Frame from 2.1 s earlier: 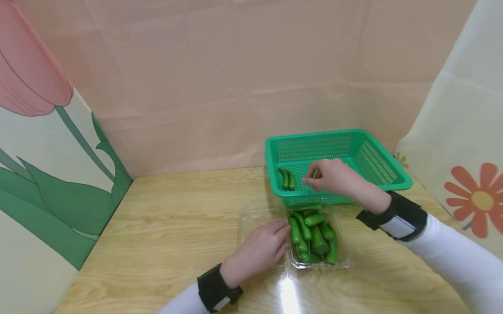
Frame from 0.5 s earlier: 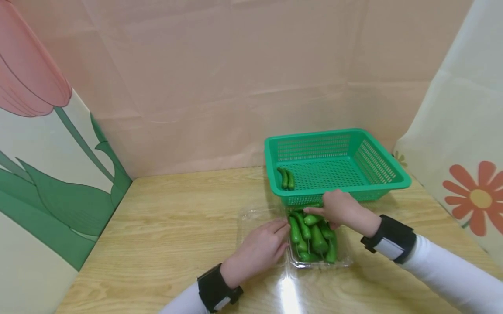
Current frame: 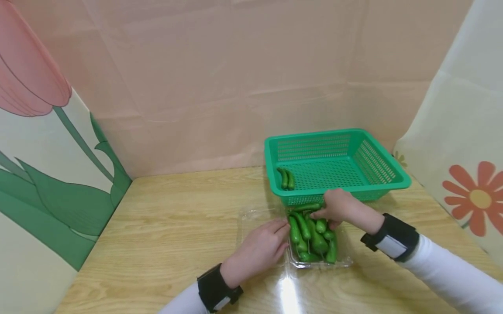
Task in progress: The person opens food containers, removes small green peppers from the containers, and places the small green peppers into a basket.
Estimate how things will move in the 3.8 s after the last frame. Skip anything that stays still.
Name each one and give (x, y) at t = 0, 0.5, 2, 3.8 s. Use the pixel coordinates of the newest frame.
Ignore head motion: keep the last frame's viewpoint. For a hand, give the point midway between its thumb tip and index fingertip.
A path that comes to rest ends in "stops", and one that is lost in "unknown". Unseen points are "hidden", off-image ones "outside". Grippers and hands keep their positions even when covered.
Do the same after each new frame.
small green pepper: (321, 224) (324, 224) (335, 206) hidden
right hand: (332, 220) (333, 221) (340, 199) unknown

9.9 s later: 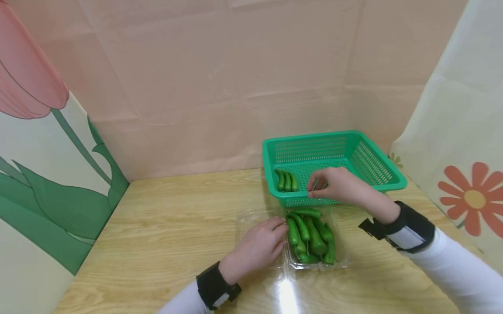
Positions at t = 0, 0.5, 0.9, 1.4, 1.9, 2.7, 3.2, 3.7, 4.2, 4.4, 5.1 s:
small green pepper: (307, 213) (307, 213) (307, 213) (306, 212) (303, 211) (306, 211) (309, 210) (311, 210) (315, 210) (316, 209) (316, 198)
right hand: (322, 195) (324, 207) (325, 210) (324, 213) (321, 212) (326, 214) (328, 213) (331, 214) (335, 215) (337, 215) (338, 205)

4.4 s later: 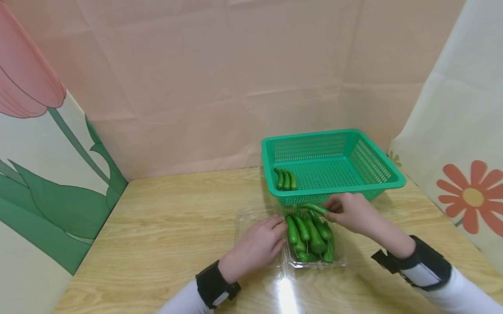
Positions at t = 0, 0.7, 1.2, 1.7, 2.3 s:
small green pepper: (315, 208) (315, 197) (310, 182) (307, 172) hidden
right hand: (336, 213) (337, 204) (332, 191) (326, 178) unknown

